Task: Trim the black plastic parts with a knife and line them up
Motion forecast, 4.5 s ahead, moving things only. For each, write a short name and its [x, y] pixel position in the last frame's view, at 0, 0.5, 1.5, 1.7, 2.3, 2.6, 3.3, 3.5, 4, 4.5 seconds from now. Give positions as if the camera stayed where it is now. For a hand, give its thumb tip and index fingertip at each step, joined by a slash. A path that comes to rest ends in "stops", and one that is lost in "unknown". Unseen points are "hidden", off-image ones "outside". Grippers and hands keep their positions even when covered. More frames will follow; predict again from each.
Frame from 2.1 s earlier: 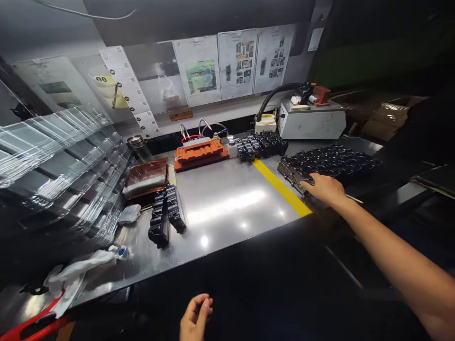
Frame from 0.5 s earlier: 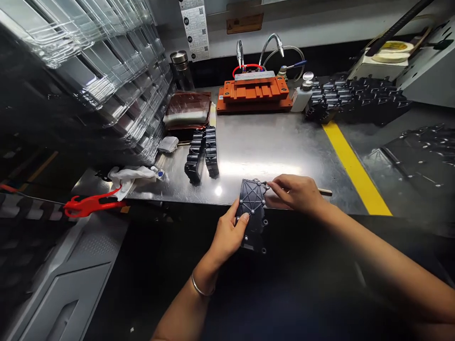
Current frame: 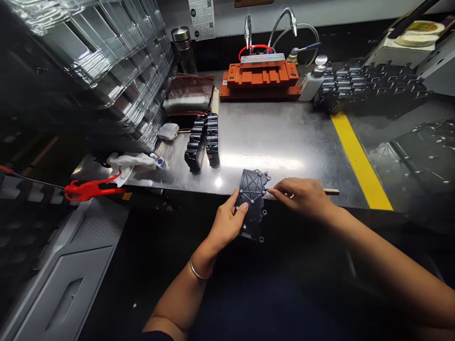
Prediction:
black ribbed plastic part: [252, 204] [252, 203] [251, 204] [252, 204] [253, 204] [256, 219] [238, 219] [229, 217] [226, 218] [221, 214]
cream-handled trimming knife: [303, 191] [304, 191] [304, 200] [304, 200] [301, 209] [308, 195] [285, 225] [285, 230] [279, 256] [278, 238]
left hand: [247, 204]/[241, 187] [246, 203]/[241, 187] [247, 204]/[241, 187] [247, 204]/[243, 187] [248, 205]/[243, 187] [252, 221]/[253, 199] [235, 222]/[238, 217] [232, 219]/[230, 213] [233, 221]/[222, 209] [235, 228]/[229, 218]
right hand: [270, 188]/[275, 193] [270, 190]/[277, 195] [272, 191]/[278, 197] [273, 192]/[277, 197] [268, 198]/[272, 203] [283, 194]/[282, 193] [270, 213]/[265, 209] [281, 209]/[277, 211] [255, 245]/[251, 246] [266, 235]/[258, 239]

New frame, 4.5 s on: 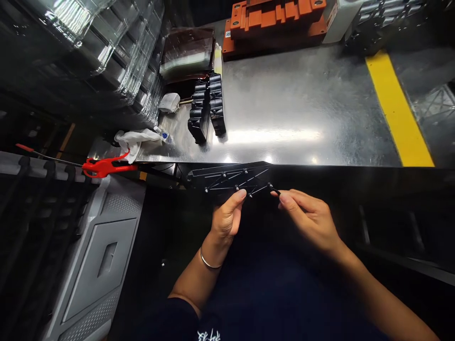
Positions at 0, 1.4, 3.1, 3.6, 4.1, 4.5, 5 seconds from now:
black ribbed plastic part: [230, 180] [234, 203] [177, 192] [218, 187] [240, 194] [255, 198] [251, 230]
cream-handled trimming knife: [291, 199] [297, 194] [286, 197] [299, 199] [296, 231] [298, 196] [325, 197]
left hand: [245, 191]/[239, 184] [241, 203]/[232, 190] [209, 192]/[190, 176] [235, 197]/[221, 177] unknown
right hand: [278, 196]/[270, 202] [279, 191]/[275, 183] [283, 193]/[280, 197] [280, 195]/[275, 191] [281, 231]/[271, 227] [281, 194]/[276, 192] [309, 203]/[298, 198]

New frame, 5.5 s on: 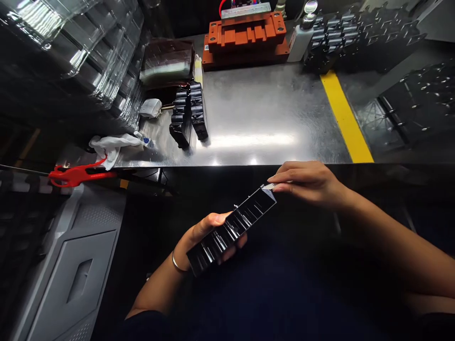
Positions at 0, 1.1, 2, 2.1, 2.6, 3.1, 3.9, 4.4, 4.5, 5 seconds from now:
black ribbed plastic part: [232, 229] [246, 198] [247, 205] [242, 203] [251, 213] [250, 212] [247, 220] [249, 219] [249, 219] [251, 213]
cream-handled trimming knife: [288, 184] [299, 185] [297, 205] [301, 198] [305, 194] [303, 209] [293, 205] [294, 208] [295, 204] [286, 200]
left hand: [225, 213]/[247, 227] [243, 214]/[227, 188] [246, 222]/[235, 194] [241, 218]/[231, 194] [235, 219]/[237, 202] [237, 220]/[238, 201] [238, 219]/[247, 207] [239, 218]/[249, 205] [240, 217]/[250, 205] [245, 224]/[252, 199]
right hand: [275, 189]/[268, 186] [268, 200]/[277, 191] [272, 217]/[287, 212] [281, 203]/[282, 205] [275, 198]/[284, 207] [284, 226]/[303, 226] [267, 232]/[279, 212] [268, 231]/[288, 215] [269, 229]/[284, 213] [271, 225]/[268, 210]

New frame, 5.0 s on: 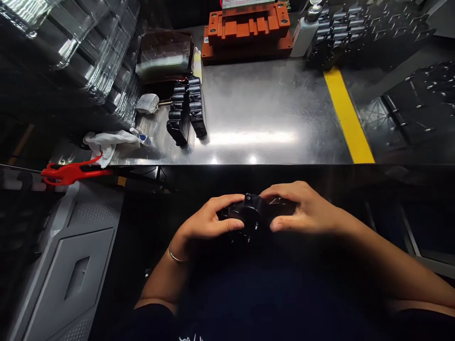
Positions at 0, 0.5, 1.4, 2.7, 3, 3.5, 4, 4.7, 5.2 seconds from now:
black ribbed plastic part: [249, 215] [239, 188] [226, 200] [228, 192] [231, 193] [230, 195] [227, 196] [227, 196] [222, 197]
cream-handled trimming knife: [284, 202] [281, 192] [287, 204] [298, 211] [301, 211] [302, 212] [300, 214] [299, 213] [278, 193]
left hand: [243, 226]/[250, 200] [225, 194]/[221, 184] [223, 196]/[225, 195] [233, 192]/[230, 186] [237, 193]/[233, 188] [236, 196]/[232, 191] [234, 197]/[231, 194] [233, 197]/[230, 193] [218, 192]/[220, 189]
right hand: [269, 228]/[266, 212] [266, 190]/[265, 197] [299, 172]/[292, 189] [300, 209]/[309, 201] [306, 212]/[312, 202] [296, 210]/[309, 204] [302, 220]/[309, 205] [295, 211]/[304, 202] [274, 188]/[264, 186]

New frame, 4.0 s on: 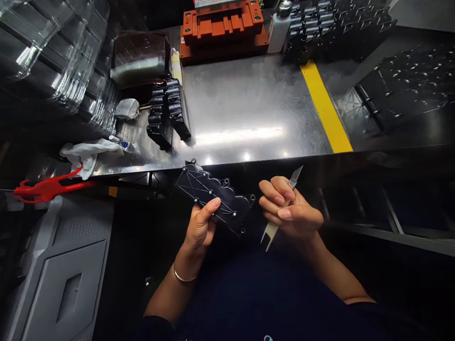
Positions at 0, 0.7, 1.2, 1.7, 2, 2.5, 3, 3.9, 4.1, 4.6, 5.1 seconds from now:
black ribbed plastic part: [214, 197] [214, 197] [210, 198] [219, 203] [218, 202] [215, 201] [209, 206] [217, 204] [217, 202] [210, 200] [232, 207]
cream-handled trimming knife: [282, 208] [281, 208] [263, 189] [258, 196] [263, 193] [257, 199] [263, 216] [262, 204] [262, 200] [257, 194] [283, 180]
left hand: [220, 198]/[218, 194] [219, 198]/[217, 193] [206, 193]/[208, 191] [212, 197]/[217, 195] [212, 200]/[215, 199] [210, 196]/[213, 195] [209, 222]/[216, 202] [215, 206]/[223, 200] [213, 202]/[222, 199] [202, 197]/[211, 198] [213, 216]/[223, 224]
right hand: [283, 215]/[291, 199] [277, 206]/[287, 196] [258, 185]/[250, 183] [245, 196]/[246, 194] [253, 188]/[253, 190] [244, 200]/[243, 199] [254, 242]/[247, 228] [244, 226]/[260, 216] [242, 218]/[259, 212] [250, 191]/[247, 196] [260, 194]/[252, 175]

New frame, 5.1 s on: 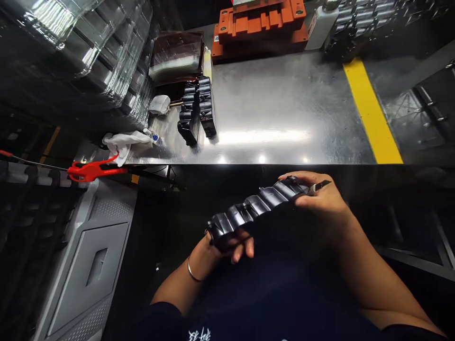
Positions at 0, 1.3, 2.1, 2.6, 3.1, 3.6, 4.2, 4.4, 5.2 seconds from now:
black ribbed plastic part: [256, 208] [242, 208] [241, 202] [245, 207] [248, 211] [242, 200] [239, 197] [237, 197] [240, 203]
cream-handled trimming knife: [318, 188] [305, 213] [294, 202] [304, 187] [301, 190] [309, 206] [284, 204] [281, 205] [289, 207]
left hand: [235, 215]/[244, 224] [242, 224]/[240, 231] [242, 203]/[245, 203] [235, 205]/[240, 200] [239, 208]/[245, 204] [233, 203]/[236, 200] [239, 203]/[240, 201] [236, 204]/[238, 200] [240, 204]/[239, 206]
right hand: [291, 199]/[281, 178] [292, 224]/[286, 214] [265, 213]/[280, 209] [272, 194]/[278, 196] [276, 204]/[295, 207] [297, 206]/[292, 203] [268, 197]/[261, 206] [266, 197]/[260, 205] [276, 207]/[270, 208]

